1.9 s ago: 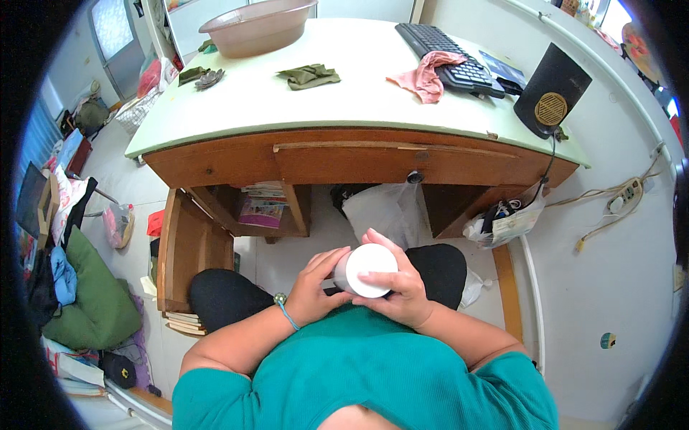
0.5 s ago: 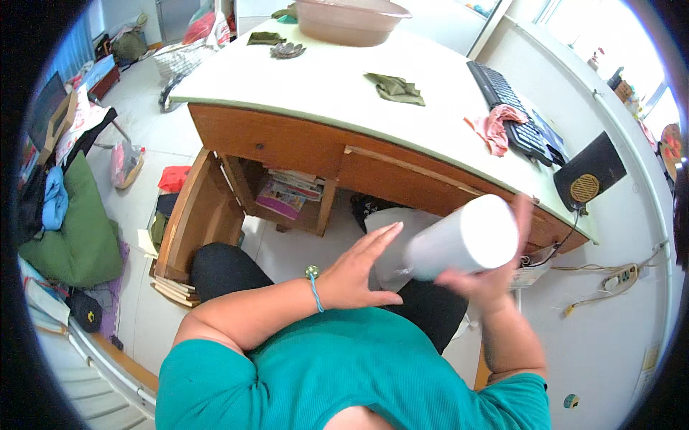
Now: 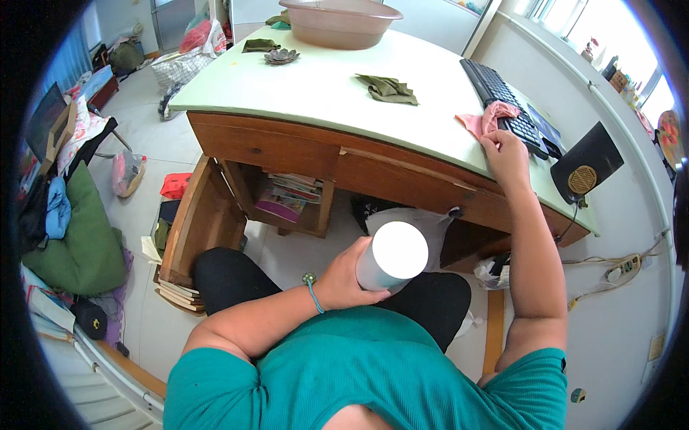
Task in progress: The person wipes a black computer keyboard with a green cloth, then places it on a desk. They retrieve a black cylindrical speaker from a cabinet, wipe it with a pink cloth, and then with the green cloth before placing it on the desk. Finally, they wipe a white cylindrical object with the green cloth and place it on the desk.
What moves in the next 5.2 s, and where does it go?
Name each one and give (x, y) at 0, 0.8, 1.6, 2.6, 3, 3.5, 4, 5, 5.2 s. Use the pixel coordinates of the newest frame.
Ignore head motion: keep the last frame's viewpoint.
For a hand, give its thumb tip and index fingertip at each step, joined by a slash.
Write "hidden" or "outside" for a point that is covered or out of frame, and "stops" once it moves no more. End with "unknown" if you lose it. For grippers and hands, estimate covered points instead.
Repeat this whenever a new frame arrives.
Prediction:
white cylindrical container: (390, 258) (396, 271) (388, 252) (357, 233) (368, 260) (382, 274) (397, 274) stops
pink cloth: (487, 120) (397, 238) (463, 96) (461, 127) stops
olive green cloth: (389, 89) (389, 89) (389, 89) (356, 117) (387, 235) (408, 243) (427, 251) (432, 275) (426, 282)
left hand: (387, 295)/(383, 240) (386, 302)/(386, 259) (388, 298)/(378, 245) (370, 275)/(349, 223) (370, 288)/(363, 242) (372, 301)/(373, 261) (391, 311)/(390, 261) (383, 298)/(383, 260) (381, 301)/(382, 264)
right hand: (483, 142)/(487, 139) (418, 243)/(420, 239) (533, 79)/(532, 77) (376, 143)/(382, 139) (390, 249)/(400, 242) (403, 247)/(412, 247) (431, 274)/(435, 250) (416, 289)/(432, 265) (423, 289)/(427, 275)

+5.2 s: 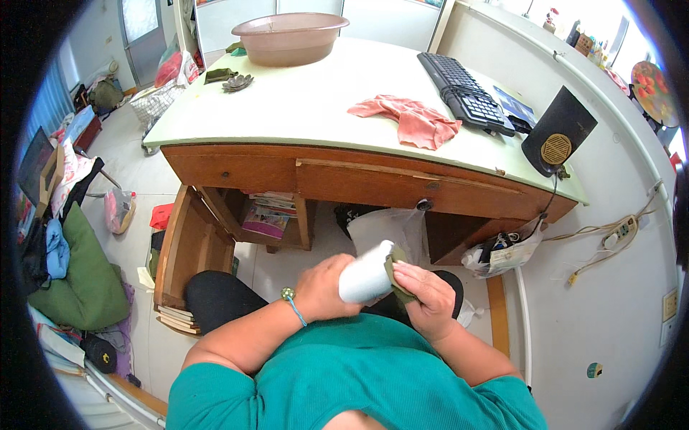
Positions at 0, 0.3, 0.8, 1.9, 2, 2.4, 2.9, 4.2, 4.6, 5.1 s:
white cylindrical container: (368, 274) (365, 267) (387, 271) (533, 141) (529, 137) stops
olive green cloth: (398, 277) (398, 268) (408, 291) (552, 152) (495, 148) (369, 105) (357, 109) stops
left hand: (360, 302)/(356, 266) (359, 299)/(351, 263) (383, 305)/(372, 258) (311, 273)/(308, 254) (296, 260)/(289, 246) (254, 191)/(242, 192) (264, 176)/(254, 178) (237, 200)/(241, 198) (231, 192)/(243, 195) (244, 197)/(250, 197)
right hand: (396, 285)/(396, 270) (406, 268)/(400, 252) (372, 304)/(391, 255) (532, 135)/(545, 131) (482, 134)/(487, 127) (358, 105)/(369, 72) (373, 105)/(374, 82) (376, 102)/(379, 96) stops

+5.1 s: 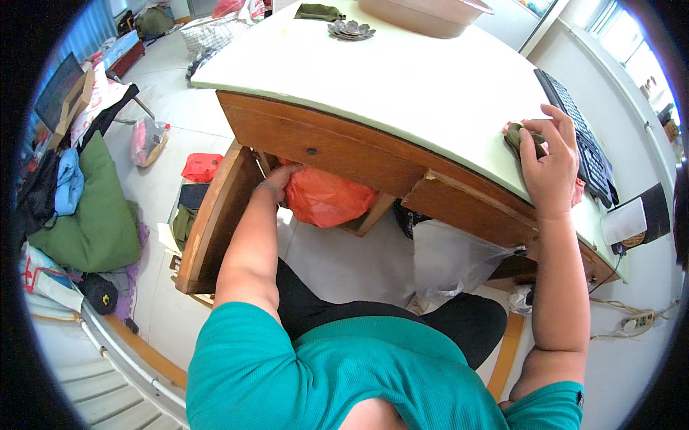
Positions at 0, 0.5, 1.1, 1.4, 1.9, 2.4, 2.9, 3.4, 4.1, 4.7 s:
orange plastic bag: (328, 197) (324, 202) (314, 204) (326, 204) (326, 208) (326, 209) (320, 215) (325, 215) (333, 232) (339, 241)
left hand: (299, 164)/(305, 164) (310, 181)/(303, 172) (296, 195)/(290, 188) (314, 197)/(307, 188) (314, 203)/(307, 192) (307, 206)/(299, 193) (305, 199)/(298, 204) (309, 235)/(311, 226) (324, 267)/(323, 259) (331, 285)/(331, 275)
right hand: (526, 130)/(530, 125) (526, 129)/(530, 125) (523, 128)/(526, 126) (524, 128)/(526, 128) (524, 128)/(526, 127) (526, 129)/(528, 128) (525, 126)/(530, 123) (366, 273)/(366, 247) (335, 207)/(342, 195) (336, 255)/(330, 247)

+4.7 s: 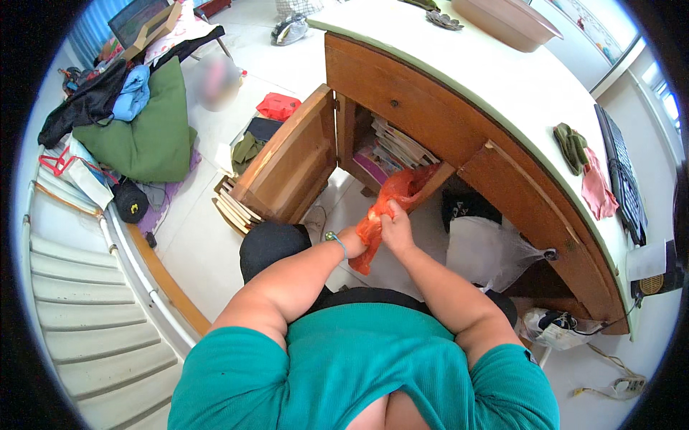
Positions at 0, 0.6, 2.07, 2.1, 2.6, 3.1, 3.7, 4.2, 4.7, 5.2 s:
orange plastic bag: (388, 206) (369, 223) (394, 255) (393, 255) (415, 269) (421, 259) (401, 250) (403, 239) (391, 258) (396, 266)
left hand: (366, 247)/(368, 238) (364, 239)/(360, 239) (355, 226)/(363, 221) (355, 225)/(363, 221) (375, 228)/(372, 226) (375, 211)/(382, 212) (360, 219)/(362, 224) (377, 213)/(383, 219) (374, 214)/(376, 221) (382, 227)/(381, 234)
right hand: (381, 217)/(379, 208) (357, 269)/(355, 263) (454, 268)/(455, 276) (456, 268)/(457, 276) (491, 258)/(484, 268) (518, 245)/(514, 250) (480, 250)/(481, 254) (426, 259)/(424, 250) (393, 284)/(387, 265) (402, 252)/(402, 241)

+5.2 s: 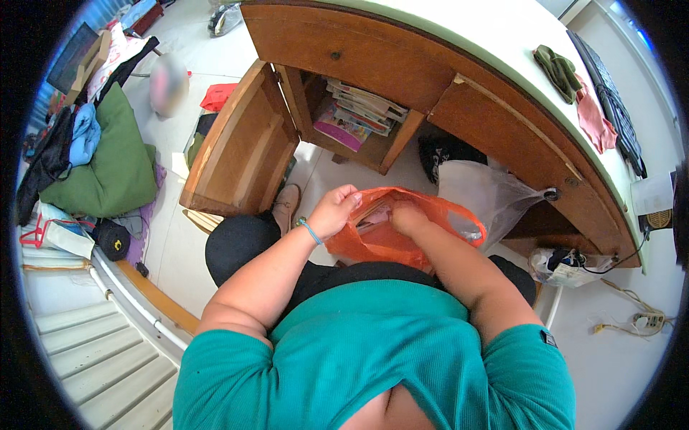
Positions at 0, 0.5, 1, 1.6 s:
right hand: (389, 215)/(387, 203) (390, 220)/(391, 214) (388, 204)/(384, 206) (375, 209)/(376, 208)

